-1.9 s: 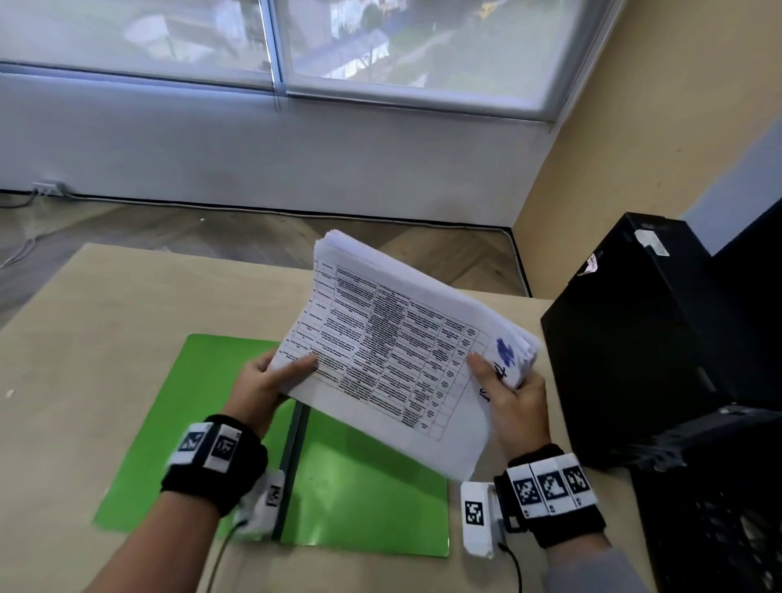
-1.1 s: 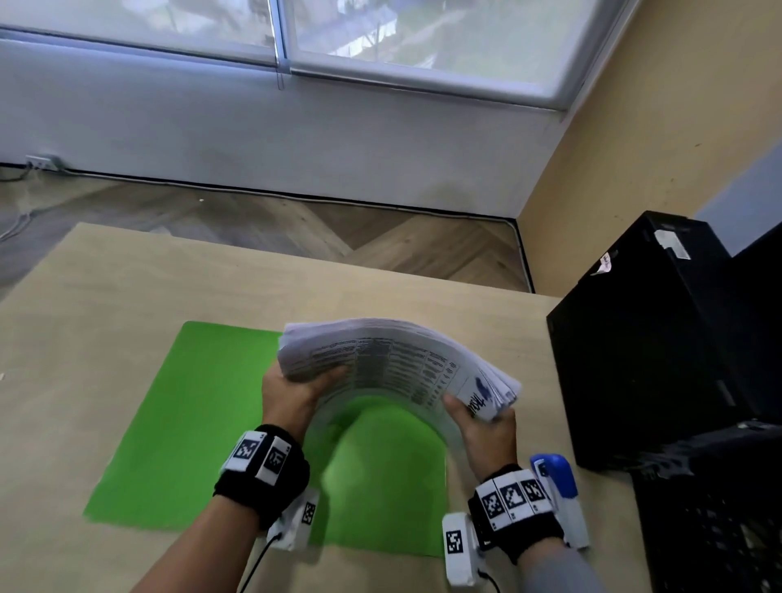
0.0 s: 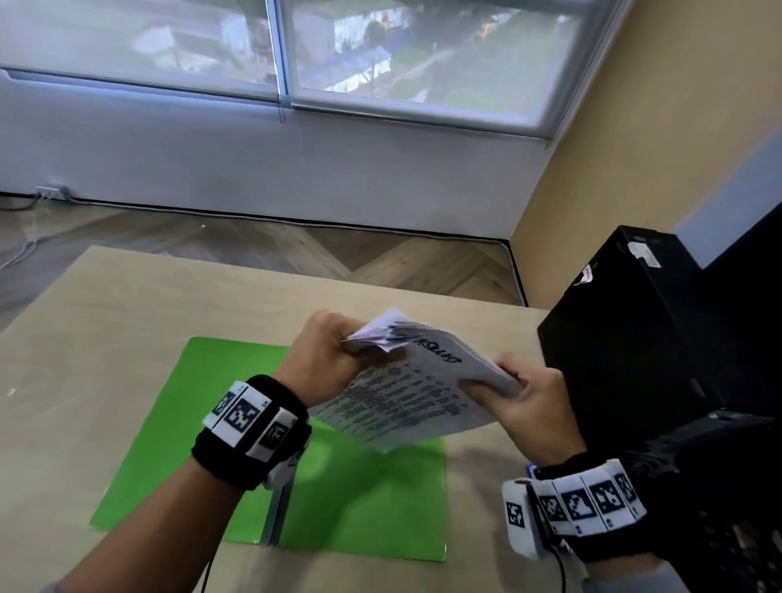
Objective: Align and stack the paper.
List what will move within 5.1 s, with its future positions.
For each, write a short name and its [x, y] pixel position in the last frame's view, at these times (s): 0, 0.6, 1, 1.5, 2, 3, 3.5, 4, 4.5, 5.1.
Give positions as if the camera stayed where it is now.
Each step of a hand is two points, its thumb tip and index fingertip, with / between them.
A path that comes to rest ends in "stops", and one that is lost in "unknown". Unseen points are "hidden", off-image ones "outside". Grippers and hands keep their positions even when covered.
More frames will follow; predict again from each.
stack of printed paper: [409, 385] [396, 382] [403, 382] [391, 426] [383, 375] [392, 359] [388, 366] [395, 376] [400, 368] [417, 310]
left hand: [401, 352]/[381, 361] [350, 319]/[333, 323] [334, 275]/[336, 309] [357, 347]/[343, 330] [366, 328]/[353, 335] [342, 366]/[331, 349] [341, 352]/[331, 349] [324, 396]/[322, 371] [347, 392]/[346, 397] [360, 368]/[360, 358]
right hand: [462, 382]/[474, 384] [432, 385]/[447, 364] [436, 378]/[447, 366] [425, 383]/[436, 366] [416, 353]/[434, 354] [434, 394]/[451, 382] [441, 376]/[443, 368] [450, 384]/[454, 372] [436, 403]/[446, 395] [447, 342]/[471, 330]

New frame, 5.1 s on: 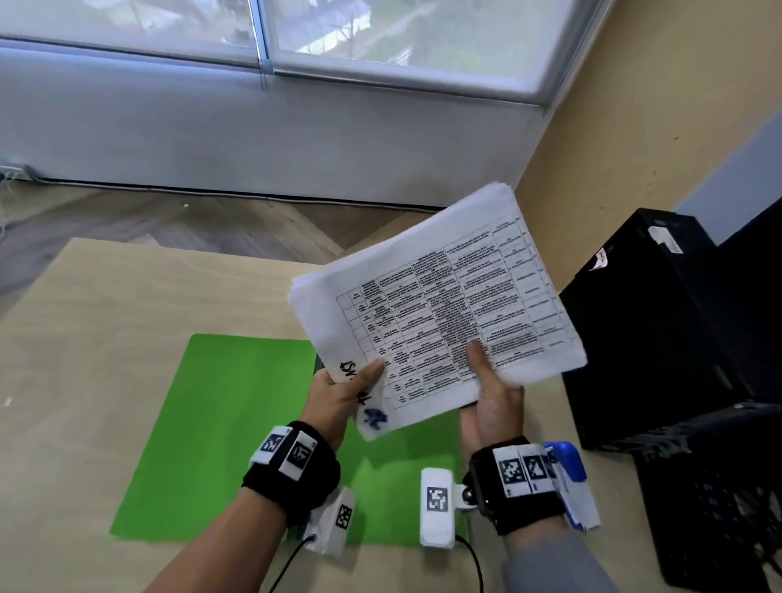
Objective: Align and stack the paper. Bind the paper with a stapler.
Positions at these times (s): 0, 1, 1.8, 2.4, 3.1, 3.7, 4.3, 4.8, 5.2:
stack of printed paper: [437, 306] [400, 341] [402, 346] [390, 323] [366, 306] [359, 319] [384, 311] [364, 324] [358, 314]
blue and white stapler: [572, 484] [572, 484] [572, 484] [565, 478] [417, 444] [461, 421] [468, 440] [405, 459] [407, 454]
left hand: [381, 368]/[378, 357] [384, 379]/[370, 362] [375, 392]/[363, 392] [363, 372]/[357, 365] [346, 358]/[337, 376] [340, 371]/[332, 365] [353, 369]/[348, 370] [358, 373]/[342, 371] [342, 361]/[335, 375]
right hand: [472, 341]/[492, 324] [416, 398]/[428, 399] [455, 392]/[461, 404] [550, 478]/[565, 474] [403, 404]/[394, 416] [448, 386]/[462, 383] [461, 373]/[435, 394] [406, 397]/[374, 415] [395, 399]/[379, 427]

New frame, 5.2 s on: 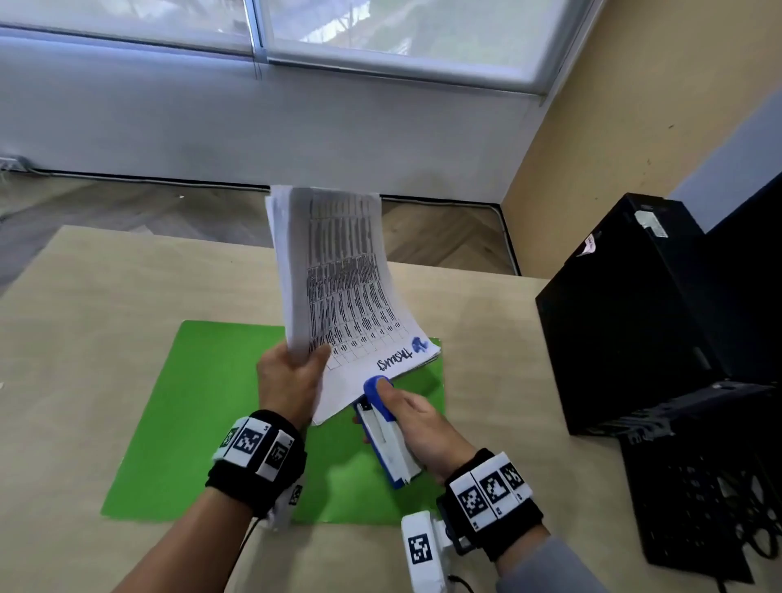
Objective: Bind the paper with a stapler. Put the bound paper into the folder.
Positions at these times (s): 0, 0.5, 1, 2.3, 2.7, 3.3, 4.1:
stack of printed paper: [345, 297] [387, 296] [375, 303] [367, 307] [368, 303] [427, 386] [379, 389]
blue and white stapler: [389, 432] [388, 429] [417, 413] [506, 437] [525, 446] stops
left hand: [328, 344]/[321, 358] [332, 333]/[332, 351] [347, 354]/[340, 369] [348, 358]/[339, 362] [358, 361]/[349, 354] [369, 356]/[310, 265] [330, 371]/[319, 368]
right hand: [379, 380]/[364, 409] [379, 382]/[379, 403] [413, 359]/[429, 372] [480, 425]/[507, 421] [465, 400]/[456, 403] [500, 342]/[493, 347] [431, 405]/[421, 403]

